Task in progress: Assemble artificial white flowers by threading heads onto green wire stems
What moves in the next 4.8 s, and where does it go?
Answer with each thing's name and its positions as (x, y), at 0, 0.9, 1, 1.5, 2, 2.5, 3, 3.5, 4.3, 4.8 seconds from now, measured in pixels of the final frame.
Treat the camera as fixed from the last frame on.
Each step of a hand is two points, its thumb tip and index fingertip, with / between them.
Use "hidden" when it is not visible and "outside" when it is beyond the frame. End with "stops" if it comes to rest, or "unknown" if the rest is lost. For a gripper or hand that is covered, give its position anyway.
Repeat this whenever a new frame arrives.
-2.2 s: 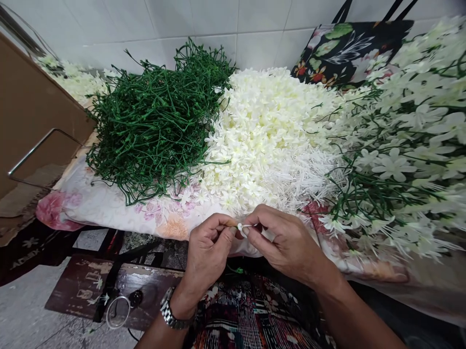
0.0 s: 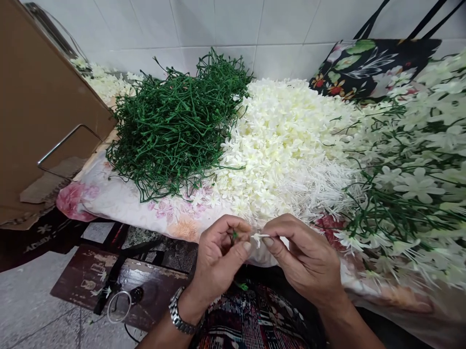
forked green stem: (234, 238) (232, 240) (232, 239) (232, 233) (247, 240) (247, 240) (251, 253) (253, 253) (247, 239) (249, 241)
white flower head: (256, 238) (253, 242) (255, 240) (263, 236) (261, 237) (256, 238) (251, 232) (248, 233) (255, 235) (258, 238)
left hand: (252, 241)/(252, 235) (249, 240)/(248, 247) (246, 240)/(250, 245) (236, 230)/(240, 238) (247, 238)/(258, 242) (247, 239)/(258, 246) (246, 236)/(251, 246) (243, 236)/(253, 243) (248, 237)/(254, 241) (249, 239)/(255, 248)
right hand: (265, 236)/(263, 238) (258, 242)/(251, 244) (261, 240)/(254, 245) (267, 237)/(263, 241) (267, 236)/(262, 242) (265, 236)/(258, 242) (261, 231)/(256, 241) (261, 232)/(254, 243) (267, 238)/(261, 230) (270, 238)/(262, 242)

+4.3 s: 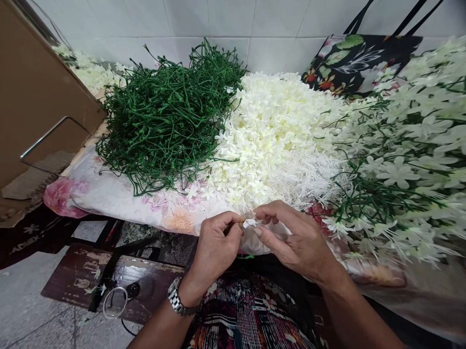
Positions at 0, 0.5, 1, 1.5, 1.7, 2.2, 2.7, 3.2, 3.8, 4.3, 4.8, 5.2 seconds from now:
forked green stem: (241, 228) (243, 230) (244, 230) (246, 231) (246, 231) (246, 229) (246, 228) (248, 227) (251, 228) (252, 224) (249, 221) (250, 220)
white flower head: (249, 223) (251, 226) (252, 227) (253, 228) (254, 229) (252, 226) (251, 226) (254, 226) (258, 228) (257, 223) stops
left hand: (243, 226)/(249, 229) (244, 228)/(249, 236) (246, 227)/(251, 237) (245, 230)/(251, 237) (243, 229)/(252, 238) (241, 228)/(248, 238) (244, 226)/(253, 236) (245, 229)/(254, 237) (247, 227)/(257, 234) (248, 222)/(257, 231) (246, 220)/(253, 237) (245, 222)/(251, 235)
right hand: (260, 225)/(254, 218) (263, 225)/(256, 229) (260, 228)/(253, 230) (261, 229)/(253, 232) (260, 229)/(254, 233) (257, 225)/(253, 231) (258, 227)/(253, 231) (262, 226)/(256, 228) (267, 224)/(261, 230) (263, 220)/(258, 224) stops

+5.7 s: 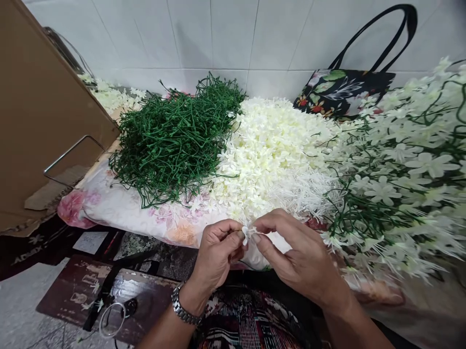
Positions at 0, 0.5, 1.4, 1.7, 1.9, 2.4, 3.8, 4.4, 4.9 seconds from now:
forked green stem: (241, 236) (243, 235) (241, 242) (243, 242) (243, 244) (243, 242) (216, 228) (210, 224) (214, 225)
white flower head: (248, 232) (247, 232) (247, 237) (246, 240) (248, 241) (246, 239) (201, 236) (218, 227) (223, 229)
left hand: (249, 231)/(244, 240) (246, 231)/(243, 246) (247, 235)/(241, 239) (248, 238)/(244, 251) (246, 239)/(244, 251) (247, 237)/(245, 251) (225, 225)/(224, 231) (227, 227)/(232, 222) (227, 226)/(231, 232)
right hand: (261, 235)/(256, 235) (255, 229)/(251, 239) (259, 241)/(255, 240) (255, 239)/(250, 246) (258, 239)/(252, 245) (254, 236)/(251, 244) (251, 212)/(243, 216) (248, 217)/(245, 225) (251, 220)/(243, 216)

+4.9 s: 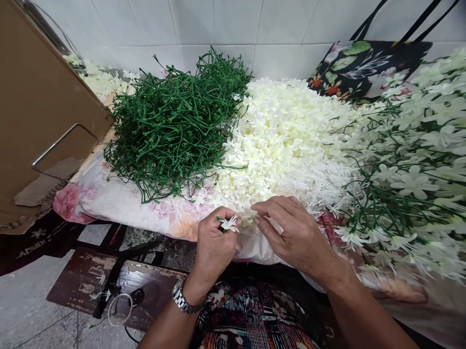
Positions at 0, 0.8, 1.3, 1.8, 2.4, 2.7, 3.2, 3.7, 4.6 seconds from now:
forked green stem: (219, 221) (199, 219) (204, 222) (219, 235) (219, 238) (212, 230) (219, 235) (226, 234) (248, 264)
white flower head: (229, 225) (209, 223) (213, 225) (229, 241) (228, 243) (219, 235) (226, 243) (228, 241) (247, 257)
white flower head: hidden (248, 231) (252, 232) (248, 226) (252, 235) (250, 233) (255, 238) (265, 237) (269, 266)
left hand: (234, 222)/(239, 228) (217, 222)/(219, 222) (227, 222)/(225, 222) (240, 233)/(246, 236) (248, 233)/(248, 235) (249, 229)/(241, 233) (251, 237)/(253, 237) (249, 234)/(254, 213) (276, 262)/(266, 213)
right hand: (262, 215)/(252, 212) (254, 228)/(251, 232) (260, 228)/(255, 236) (260, 228)/(253, 235) (261, 235)/(253, 239) (261, 240)/(258, 224) (265, 237)/(258, 241) (273, 239)/(269, 244) (275, 265)/(269, 272)

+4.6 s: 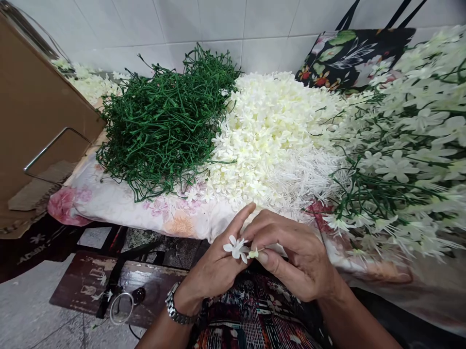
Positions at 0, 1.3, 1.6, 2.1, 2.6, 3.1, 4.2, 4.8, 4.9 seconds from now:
forked green stem: (237, 254) (240, 227) (241, 223) (239, 221) (235, 220) (239, 223) (228, 228) (190, 222) (205, 218)
white flower head: (236, 248) (230, 234) (232, 230) (234, 228) (225, 226) (229, 228) (234, 227) (199, 218) (208, 217)
white flower head: (253, 254) (250, 224) (248, 221) (246, 219) (246, 222) (248, 223) (245, 223) (207, 214) (218, 212)
left hand: (262, 250)/(254, 205) (240, 228)/(247, 231) (239, 227)/(247, 229) (237, 225)/(246, 230) (237, 224)/(241, 228) (239, 225)/(245, 228) (237, 228)/(245, 233) (222, 218)/(223, 215) (226, 213)/(227, 210)
right hand: (259, 252)/(253, 259) (261, 225)/(253, 233) (260, 222)/(253, 228) (254, 220)/(249, 227) (252, 229)/(249, 220) (258, 224)/(253, 229) (253, 220)/(251, 230) (287, 216)/(278, 213) (282, 220)/(274, 220)

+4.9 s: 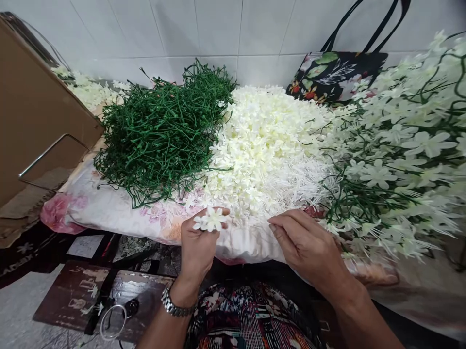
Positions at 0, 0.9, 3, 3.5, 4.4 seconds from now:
forked green stem: (204, 224) (235, 232) hidden hidden hidden
white flower head: (207, 222) (238, 230) hidden hidden hidden
white flower head: (216, 217) (239, 225) hidden hidden hidden
left hand: (223, 218)/(225, 215) (237, 233)/(245, 233) unknown
right hand: (278, 224)/(270, 225) (254, 235)/(238, 236) (296, 125)/(301, 118) unknown

